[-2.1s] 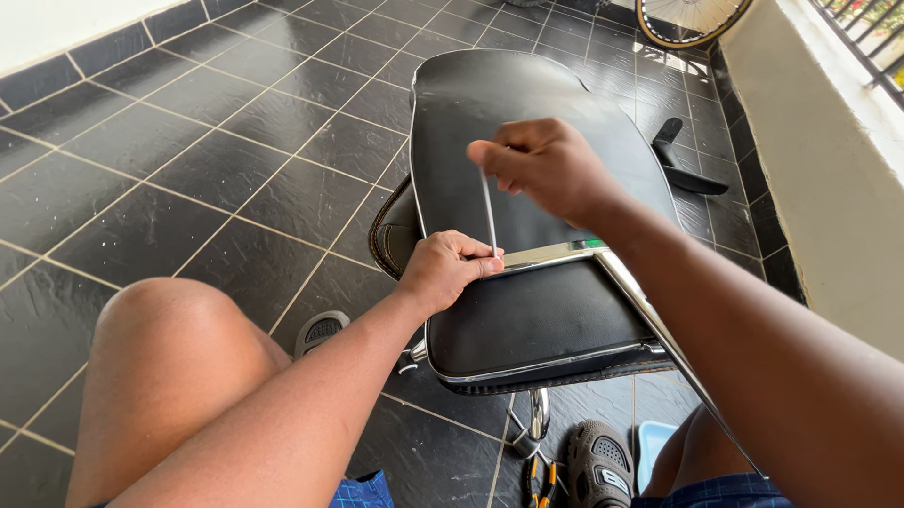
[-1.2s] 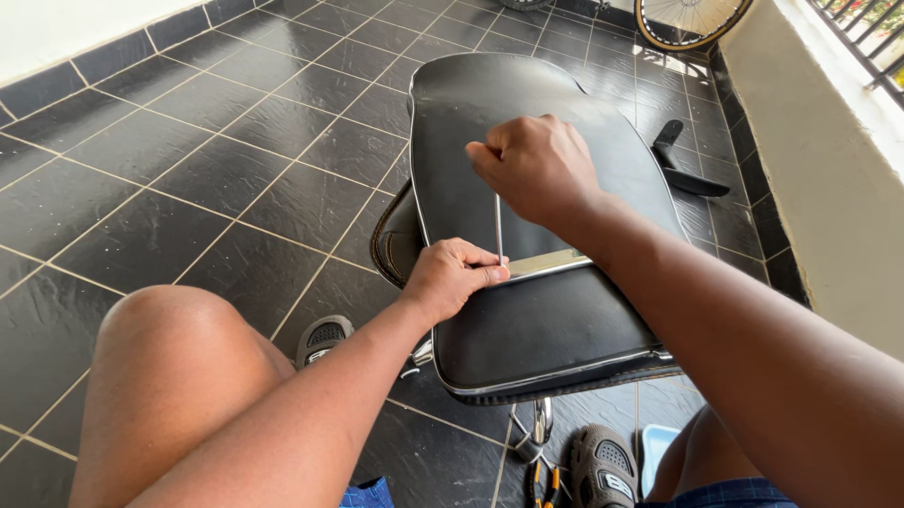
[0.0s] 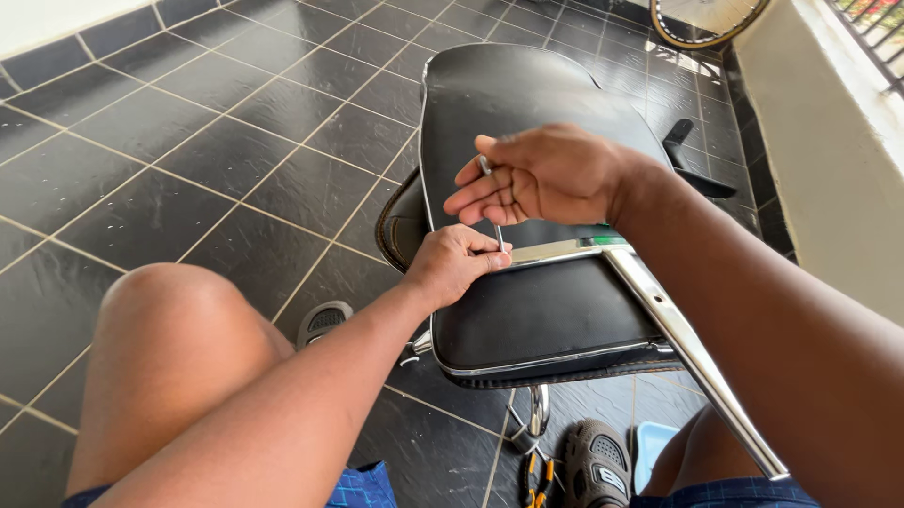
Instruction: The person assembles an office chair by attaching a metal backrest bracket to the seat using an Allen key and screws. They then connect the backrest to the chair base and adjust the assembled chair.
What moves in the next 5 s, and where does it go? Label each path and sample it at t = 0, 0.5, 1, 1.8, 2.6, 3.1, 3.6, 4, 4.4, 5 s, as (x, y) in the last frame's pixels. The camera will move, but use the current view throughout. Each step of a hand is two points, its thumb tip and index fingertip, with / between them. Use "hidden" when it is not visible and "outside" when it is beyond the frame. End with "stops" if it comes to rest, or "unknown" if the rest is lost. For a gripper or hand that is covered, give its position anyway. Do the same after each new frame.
silver Allen key: (496, 209) (507, 203) (501, 229) (500, 215) (520, 210) (525, 233) (571, 242) (565, 256) (559, 264) (569, 243)
black padded chair backrest: (548, 229) (548, 229) (548, 229) (548, 229) (558, 225) (553, 245) (559, 243) (551, 240) (552, 247) (558, 247)
chrome T-shaped backrest bracket: (619, 257) (619, 257) (619, 257) (619, 257) (634, 267) (638, 258) (604, 264) (598, 268) (590, 274) (620, 260)
left hand: (508, 264)/(505, 253) (508, 265)/(505, 253) (510, 264)/(507, 255) (513, 264)/(510, 255) (523, 266)/(518, 255) (533, 274)/(527, 264) (566, 292)/(556, 282) stops
right hand: (488, 140)/(470, 181) (470, 166)/(461, 165) (475, 156)/(512, 182) (478, 163)/(481, 183) (522, 169)/(525, 168) (516, 161)/(510, 185) (546, 187)/(569, 213) (572, 171)/(553, 212) (553, 208)/(541, 214) (552, 200)/(573, 223)

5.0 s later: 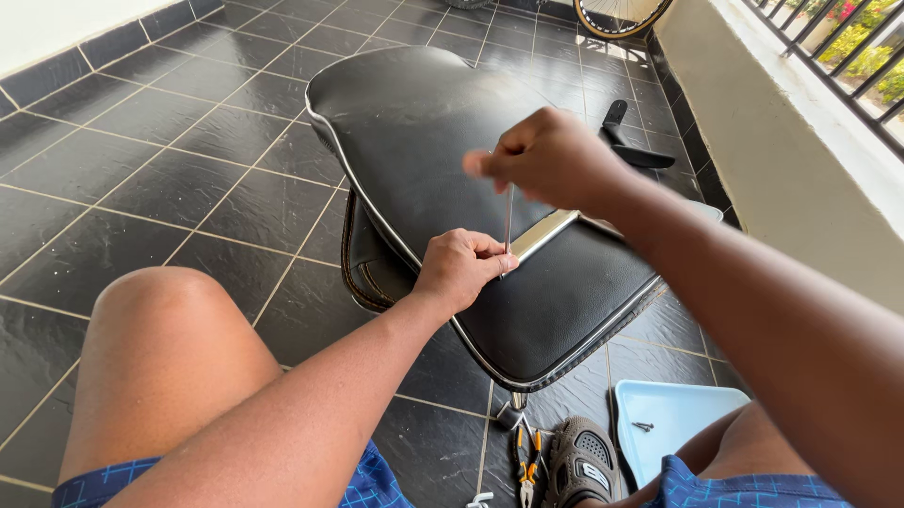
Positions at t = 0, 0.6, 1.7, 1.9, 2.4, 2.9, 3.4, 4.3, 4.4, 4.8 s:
silver Allen key: (508, 209) (497, 213) (507, 212) (502, 209) (499, 219) (513, 215) (502, 214) (502, 221) (510, 226) (517, 225)
black padded chair backrest: (480, 200) (474, 202) (478, 202) (480, 202) (473, 205) (476, 206) (478, 207) (459, 204) (469, 201) (480, 205)
chrome T-shaped backrest bracket: (562, 222) (547, 229) (588, 217) (551, 230) (595, 227) (584, 220) (556, 229) (545, 239) (546, 241) (561, 228)
right hand: (487, 169)/(511, 190) (507, 183)/(463, 180) (494, 168)/(487, 191) (483, 173)/(525, 188) (498, 154)/(474, 189) (511, 158)/(497, 171) (487, 181)/(542, 199) (470, 172)/(480, 211) (463, 165)/(494, 200) (491, 156)/(524, 184)

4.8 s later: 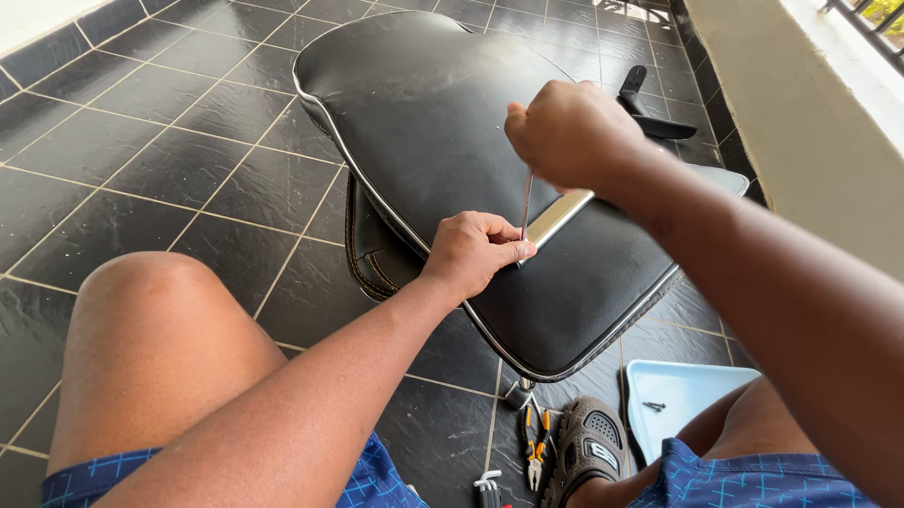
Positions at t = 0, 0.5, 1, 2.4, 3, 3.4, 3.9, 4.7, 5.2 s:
silver Allen key: (527, 198) (516, 184) (511, 189) (518, 196) (508, 188) (497, 191) (487, 185) (472, 186) (484, 194)
black padded chair backrest: (487, 176) (483, 175) (491, 172) (481, 167) (485, 172) (483, 171) (478, 167) (507, 153) (503, 115)
chrome T-shaped backrest bracket: (573, 200) (598, 192) (550, 212) (567, 197) (603, 191) (534, 220) (542, 207) (609, 173) (524, 214)
left hand: (534, 247)/(521, 238) (529, 244)/(513, 233) (522, 240)/(510, 234) (528, 246)/(514, 237) (527, 246)/(515, 236) (516, 240)/(503, 232) (504, 239)/(495, 227) stops
right hand: (500, 122)/(535, 152) (513, 112)/(513, 142) (490, 140)/(542, 157) (498, 140)/(527, 153) (494, 154)/(543, 145) (471, 125)/(518, 157) (507, 126)/(460, 145) (428, 145)/(446, 155) (443, 127)/(448, 170)

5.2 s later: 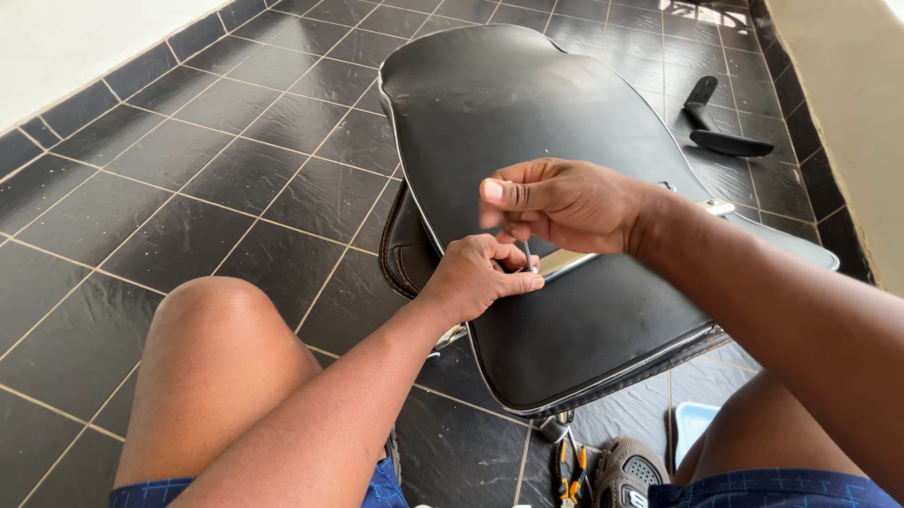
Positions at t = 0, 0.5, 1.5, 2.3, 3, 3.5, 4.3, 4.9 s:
silver Allen key: (525, 247) (512, 181) (737, 203) (736, 215) (675, 202) (652, 209) (643, 214) (629, 211)
black padded chair backrest: (551, 158) (557, 174) (574, 185) (600, 169) (630, 170) (617, 176) (611, 177) (601, 180)
chrome T-shaped backrest bracket: (568, 260) (655, 233) (617, 242) (598, 219) (517, 173) (509, 171) (504, 170) (501, 172)
left hand: (540, 283)/(531, 271) (542, 278)/(533, 266) (494, 231)/(490, 226) (558, 236)/(571, 222) (607, 257)/(604, 225) (586, 261)/(588, 230) (575, 257)/(581, 228) (583, 258)/(580, 233)
right hand: (486, 179)/(489, 220) (478, 160)/(498, 213) (844, 114)/(782, 147) (840, 153)/(787, 191) (752, 143)/(709, 175) (701, 162)/(666, 193) (691, 165)/(663, 199) (677, 156)/(641, 191)

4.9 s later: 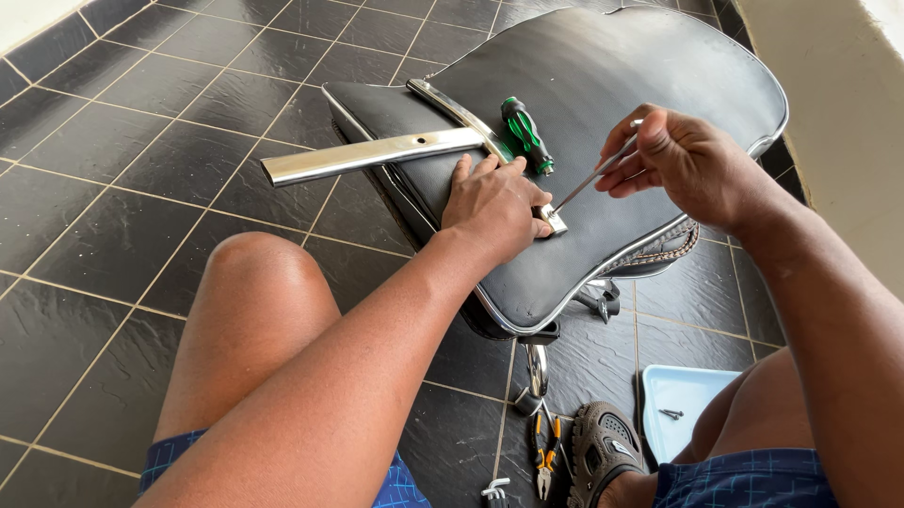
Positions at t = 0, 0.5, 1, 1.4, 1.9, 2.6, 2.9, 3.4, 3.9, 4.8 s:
silver Allen key: (596, 175) (589, 172) (580, 182) (582, 192) (602, 194) (642, 153) (611, 134) (537, 162) (460, 162) (449, 168)
black padded chair backrest: (568, 144) (575, 138) (573, 134) (574, 131) (571, 141) (549, 147) (547, 146) (520, 153) (507, 158) (504, 160)
chrome T-shaped backrest bracket: (463, 138) (460, 135) (461, 132) (461, 136) (471, 147) (491, 154) (507, 166) (545, 205) (587, 211) (586, 204)
left hand: (551, 226)/(547, 200) (548, 230)/(544, 199) (552, 227)/(548, 195) (552, 216)/(548, 203) (580, 234)/(566, 210) (483, 192)/(473, 177) (476, 195)/(485, 196) (442, 189)/(418, 155) (468, 219)/(457, 197) (466, 230)/(459, 198)
right hand: (645, 114)/(608, 154) (626, 105)/(595, 152) (629, 99)/(612, 151) (654, 68)/(634, 139) (681, 72)/(653, 133) (721, 24)/(680, 90) (722, 16)/(661, 81) (627, 69)/(582, 109) (487, 59)/(473, 109) (403, 60)/(428, 113)

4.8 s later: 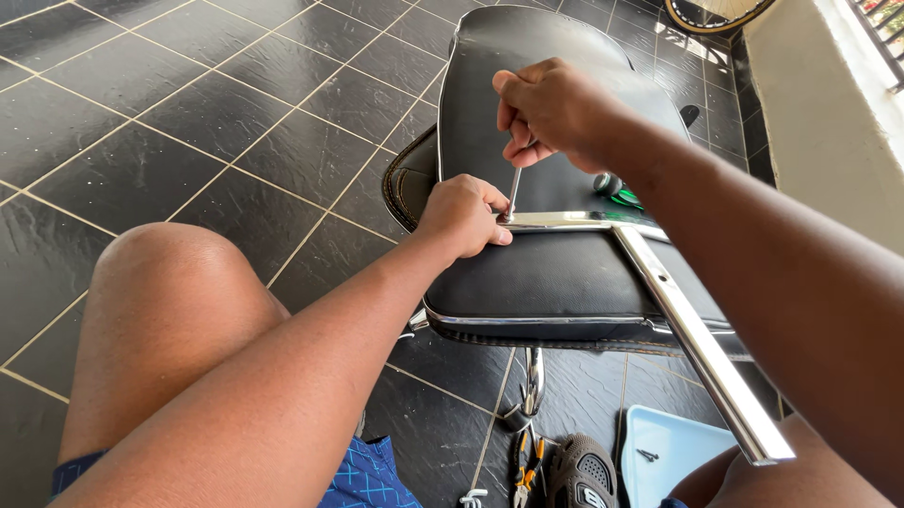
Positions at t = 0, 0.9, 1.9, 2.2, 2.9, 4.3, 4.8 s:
silver Allen key: (516, 181) (521, 215) (610, 180) (617, 251) (635, 309) (457, 276) (444, 276)
black padded chair backrest: (558, 183) (578, 183) (562, 186) (567, 197) (604, 184) (586, 201) (578, 200)
chrome T-shaped backrest bracket: (630, 238) (654, 229) (693, 242) (707, 249) (718, 248) (703, 257) (698, 254)
left hand: (508, 243)/(505, 211) (521, 264)/(511, 238) (598, 286)/(584, 269) (607, 276)/(588, 275) (650, 183)/(630, 184) (517, 202)/(529, 184) (487, 199)/(514, 185)
right hand: (498, 72)/(508, 126) (492, 99)/(497, 138) (595, 158)/(598, 193) (628, 166)/(587, 201) (654, 226)/(625, 229) (550, 304)/(552, 280) (538, 297)/(533, 290)

